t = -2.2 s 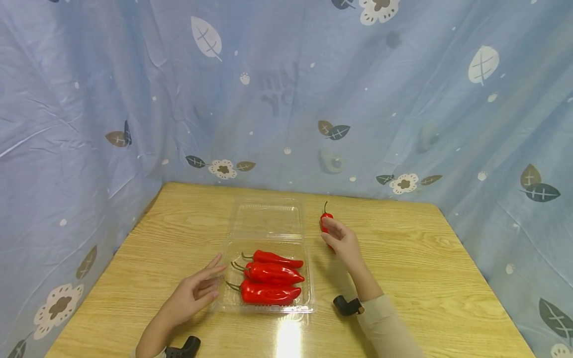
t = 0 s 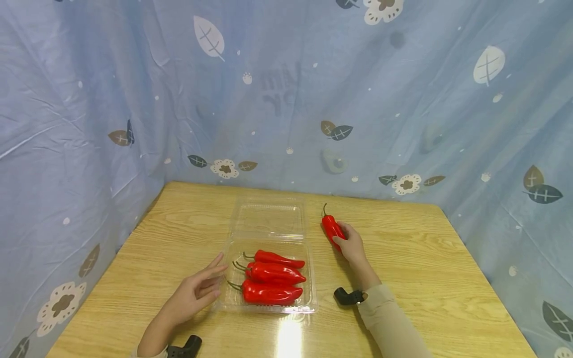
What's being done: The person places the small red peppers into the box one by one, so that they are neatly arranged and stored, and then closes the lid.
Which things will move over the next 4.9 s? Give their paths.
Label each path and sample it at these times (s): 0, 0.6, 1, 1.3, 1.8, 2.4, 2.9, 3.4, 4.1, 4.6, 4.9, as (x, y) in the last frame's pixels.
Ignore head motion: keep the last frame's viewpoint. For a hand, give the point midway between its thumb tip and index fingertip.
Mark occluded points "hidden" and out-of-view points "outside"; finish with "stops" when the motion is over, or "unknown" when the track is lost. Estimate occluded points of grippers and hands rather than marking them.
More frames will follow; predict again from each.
small red pepper: (334, 232) (331, 230) (325, 228) (321, 228) (310, 231) (293, 240) (283, 247) (280, 250) stops
right hand: (338, 231) (333, 228) (328, 227) (324, 227) (311, 230) (294, 239) (282, 246) (279, 251) stops

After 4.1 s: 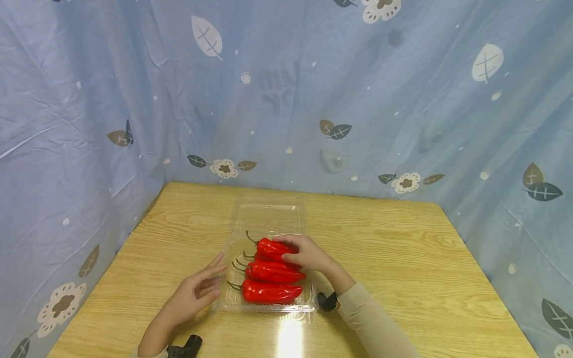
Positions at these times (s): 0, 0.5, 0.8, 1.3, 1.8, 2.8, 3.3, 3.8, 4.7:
right hand: (277, 251) (278, 253) (278, 249) (281, 245) (288, 236) (313, 223) (309, 222) (308, 221) (309, 217)

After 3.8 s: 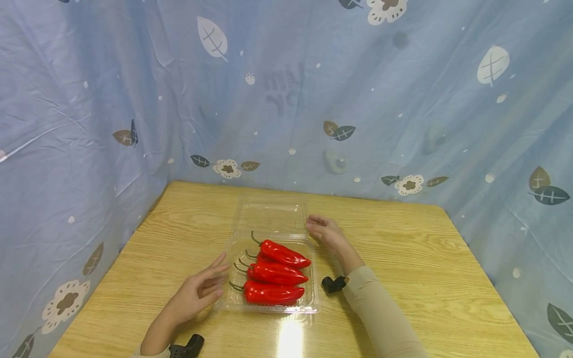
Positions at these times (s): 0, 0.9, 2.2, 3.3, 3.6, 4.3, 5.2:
clear plastic box with hinged lid: (271, 255) (272, 250) (271, 249) (272, 257) (271, 261) (271, 267) (269, 270)
right hand: (310, 222) (312, 218) (315, 225) (317, 241) (319, 245) (324, 249) (319, 252)

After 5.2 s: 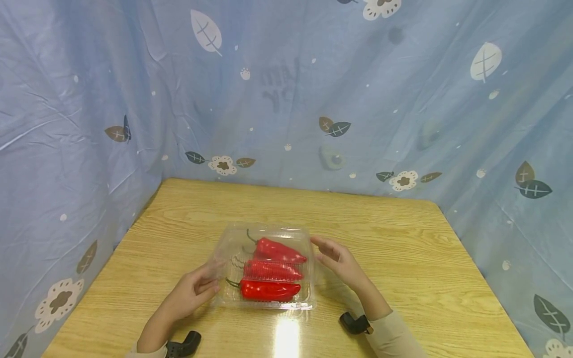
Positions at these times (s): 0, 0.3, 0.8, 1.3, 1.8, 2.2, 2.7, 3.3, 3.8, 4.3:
left hand: (222, 276) (221, 276) (223, 276) (213, 266) (213, 265) (221, 274) (224, 277) stops
right hand: (315, 248) (314, 250) (313, 260) (312, 268) (311, 270) (307, 274) (305, 277) stops

